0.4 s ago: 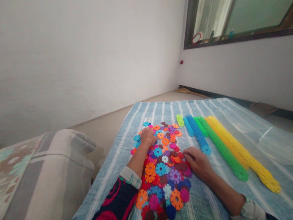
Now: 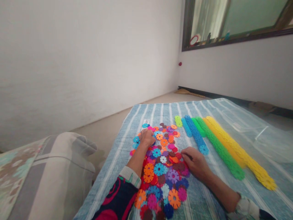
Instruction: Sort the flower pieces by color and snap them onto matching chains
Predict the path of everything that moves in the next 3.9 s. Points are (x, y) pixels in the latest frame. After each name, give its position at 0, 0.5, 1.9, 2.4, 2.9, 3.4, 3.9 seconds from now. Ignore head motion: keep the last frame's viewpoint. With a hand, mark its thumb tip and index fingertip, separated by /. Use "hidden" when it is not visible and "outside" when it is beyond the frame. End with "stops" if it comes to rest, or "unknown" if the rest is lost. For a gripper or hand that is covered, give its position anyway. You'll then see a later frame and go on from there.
left hand: (151, 139)/(153, 137) (158, 132)/(160, 134) (188, 134)/(186, 134) (173, 146)/(173, 146) (164, 166)/(162, 160) (151, 161)/(150, 157) (150, 161)/(150, 158)

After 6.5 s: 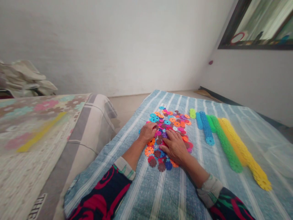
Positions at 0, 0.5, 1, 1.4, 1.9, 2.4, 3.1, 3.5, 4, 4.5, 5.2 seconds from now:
blue flower piece: (160, 151) (160, 151) (160, 151) (160, 151) (160, 151) (160, 151) (159, 148) (170, 137) (217, 129) (215, 131) (213, 130)
blue flower piece: hidden hidden hidden (162, 135) (200, 125) (202, 125) (209, 132) (209, 132) (209, 132) hidden hidden
left hand: (155, 129)/(158, 127) (156, 129)/(158, 127) (156, 129)/(159, 126) (156, 128)/(158, 125) (155, 127)/(157, 124) (156, 127)/(158, 125) (156, 127)/(158, 125) (155, 127)/(157, 124) (181, 131)/(181, 133) (210, 138)/(201, 135) (209, 139)/(204, 137)
right hand: (160, 146)/(162, 140) (161, 144)/(160, 139) (156, 144)/(157, 141) (165, 135)/(164, 138) (202, 124)/(200, 127) (201, 125)/(200, 126) (156, 154)/(159, 149) (172, 137)/(171, 139) (220, 129)/(217, 130) (219, 131)/(217, 132) (217, 130)/(214, 132)

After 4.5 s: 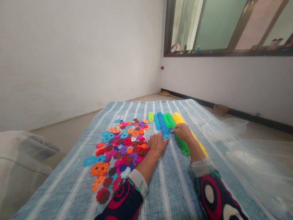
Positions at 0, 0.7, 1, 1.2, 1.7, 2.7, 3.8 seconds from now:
blue flower piece: (171, 131) (169, 131) (168, 132) (169, 131) (169, 131) (168, 136) hidden
right hand: (173, 130)/(172, 131) (172, 130)/(170, 132) (171, 130)/(170, 134) (172, 129)/(171, 132) (172, 129)/(171, 134) (168, 134)/(169, 135) (155, 137)/(157, 139)

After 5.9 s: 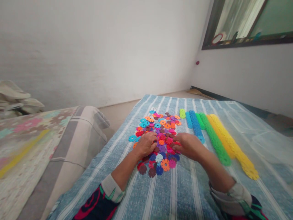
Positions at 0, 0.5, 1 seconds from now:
right hand: (175, 145)/(175, 147) (168, 144)/(166, 143) (174, 138)/(174, 139)

